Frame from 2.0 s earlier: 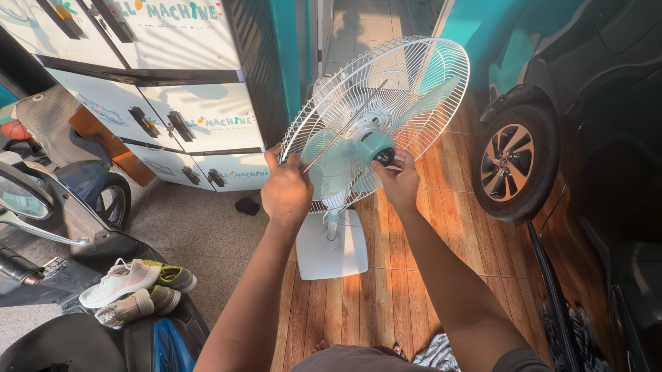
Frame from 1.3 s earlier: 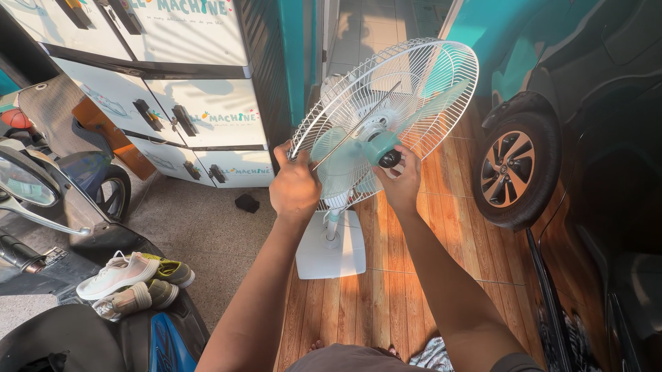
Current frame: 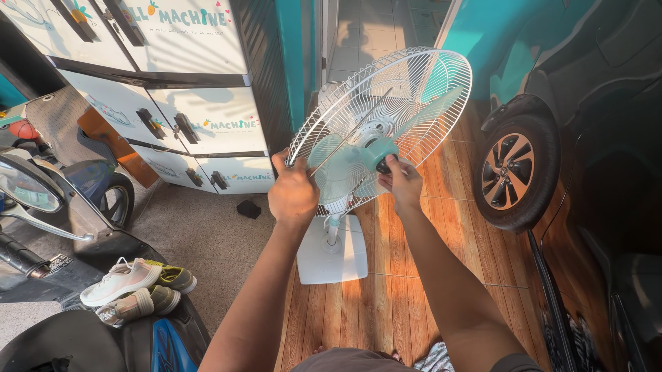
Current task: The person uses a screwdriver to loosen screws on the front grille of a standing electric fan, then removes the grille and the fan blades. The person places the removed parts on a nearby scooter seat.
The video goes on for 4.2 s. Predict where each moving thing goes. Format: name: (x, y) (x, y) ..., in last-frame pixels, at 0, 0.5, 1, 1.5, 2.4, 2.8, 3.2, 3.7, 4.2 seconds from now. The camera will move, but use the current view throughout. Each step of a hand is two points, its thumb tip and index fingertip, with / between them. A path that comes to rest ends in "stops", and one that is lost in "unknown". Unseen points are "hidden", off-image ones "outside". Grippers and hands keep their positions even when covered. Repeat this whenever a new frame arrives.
right hand: (390, 158)/(390, 164) (405, 159)/(402, 161) (387, 162)/(396, 159) (403, 159)/(394, 166) (402, 157)/(383, 169) (395, 169)/(395, 173) (387, 169)/(399, 164) (385, 160)/(402, 156) (396, 156)/(406, 150)

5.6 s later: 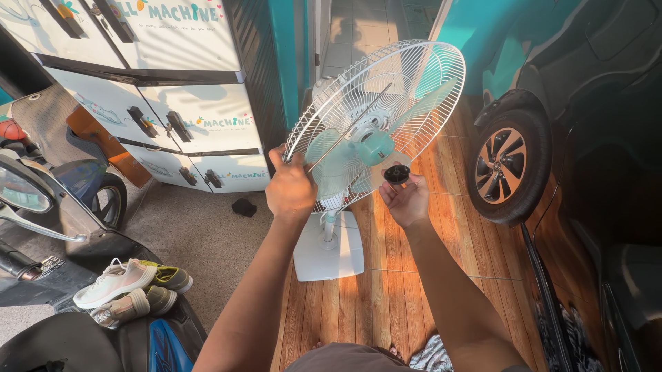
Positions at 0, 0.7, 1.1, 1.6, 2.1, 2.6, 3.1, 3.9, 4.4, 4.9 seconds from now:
black round blade cap: (397, 175) (409, 187) (382, 223) outside outside outside outside outside hidden hidden
orange-handled screwdriver: (331, 148) (312, 178) (308, 263) outside outside outside outside hidden hidden hidden
left hand: (307, 169)/(301, 165) (308, 188)/(299, 189) (304, 278)/(292, 274) outside outside outside outside (283, 331)/(255, 302) (358, 248)/(337, 220) (334, 175)/(314, 145)
right hand: (410, 173)/(397, 165) (415, 180)/(403, 165) (378, 199)/(364, 202) (222, 302)/(213, 309) outside outside outside (323, 252)/(320, 242) (395, 198)/(393, 190) (404, 174)/(408, 161)

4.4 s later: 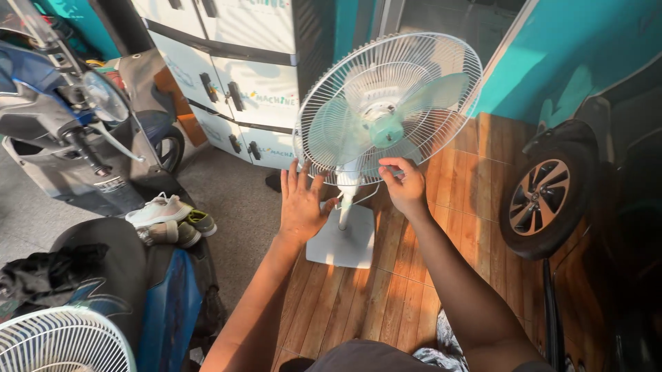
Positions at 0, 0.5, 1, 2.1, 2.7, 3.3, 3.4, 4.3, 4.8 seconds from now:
left hand: (337, 200)/(324, 171) (330, 134)/(318, 103) (345, 81)/(350, 62) (339, 90)/(358, 62) (338, 92)/(356, 63) (338, 89)/(355, 63) (338, 89)/(355, 64) (337, 90)/(356, 62) (341, 87)/(359, 56)
right hand: (382, 169)/(383, 163) (401, 156)/(407, 146) (376, 138)/(413, 127) (378, 144)/(411, 136) (378, 144)/(408, 138) (378, 155)/(405, 139) (378, 152)/(407, 139) (379, 148)/(412, 133) (380, 145)/(411, 142)

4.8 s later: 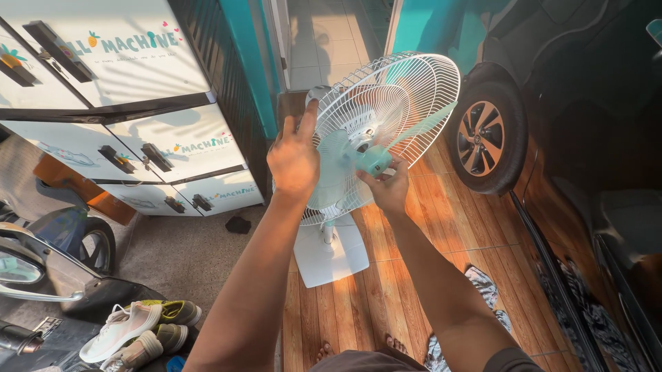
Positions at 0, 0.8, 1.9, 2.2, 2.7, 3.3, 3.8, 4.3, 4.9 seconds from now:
translucent green fan blade: (374, 160) (368, 159) (373, 162) (371, 170) (402, 185) (394, 184) (381, 204) (312, 310) outside
white standing fan with rear grille: (361, 139) (353, 142) (356, 147) (354, 146) (348, 144) stops
left hand: (302, 139)/(311, 100) (338, 135)/(312, 104) (291, 136)/(296, 112) (288, 140)/(295, 112) (281, 139)/(285, 110) (302, 146)/(287, 117) (323, 231)/(309, 206) outside outside
right hand: (358, 173)/(387, 157) (387, 152)/(369, 173) (358, 171)/(385, 153) (357, 184)/(379, 155) (386, 199)/(411, 171) (376, 197)/(407, 169) (367, 218)/(389, 174) (309, 320)/(303, 255) outside

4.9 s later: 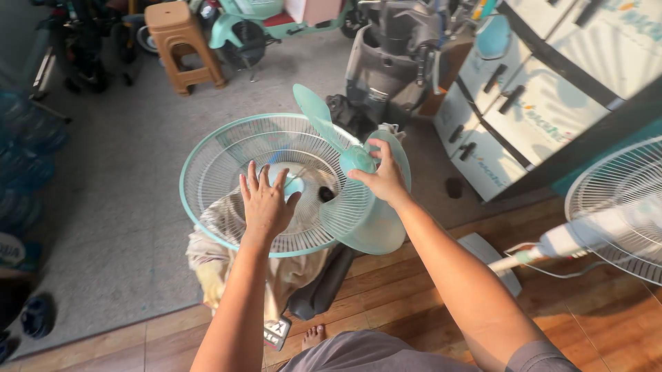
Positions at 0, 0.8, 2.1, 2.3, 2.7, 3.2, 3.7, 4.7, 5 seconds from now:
translucent green fan blade: (358, 162) (297, 183) (273, 182) (273, 182) (273, 182) hidden hidden hidden hidden
white standing fan with rear grille: (615, 227) (615, 227) (615, 227) (615, 227) (615, 227) (615, 227) (615, 227) outside outside
left hand: (300, 194)/(286, 168) (272, 206)/(259, 180) (463, 224)/(471, 187) (508, 244)/(517, 207) (562, 264)/(578, 229) (596, 221)/(625, 191) (648, 159)/outside outside outside
right hand: (348, 175)/(369, 141) (293, 192)/(307, 167) (522, 219)/(544, 207) (577, 245)/(601, 236) (645, 280)/outside outside outside outside outside

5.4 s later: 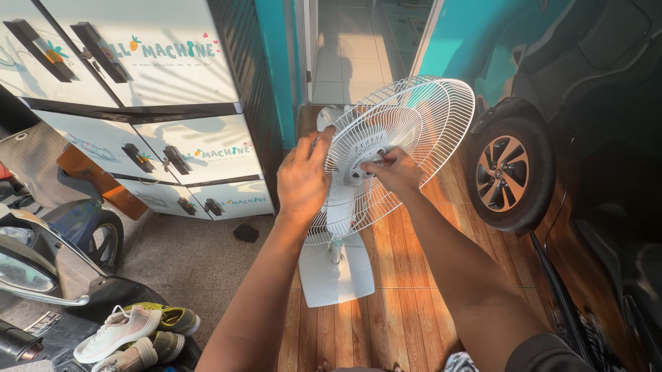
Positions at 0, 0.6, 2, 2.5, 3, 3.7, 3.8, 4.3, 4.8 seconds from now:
left hand: (314, 164)/(329, 128) (317, 161)/(330, 126) (321, 167)/(341, 134) (317, 167)/(334, 133) (313, 168)/(327, 131) (324, 167)/(342, 130) (326, 165)/(342, 131) (324, 167)/(341, 131) (321, 172)/(336, 134)
right hand: (361, 167)/(384, 161) (355, 180)/(386, 161) (367, 174)/(386, 172) (366, 164)/(368, 174) (361, 170)/(377, 177) (364, 172)/(374, 172) (366, 176)/(379, 175) (362, 185)/(391, 165) (374, 159)/(371, 170)

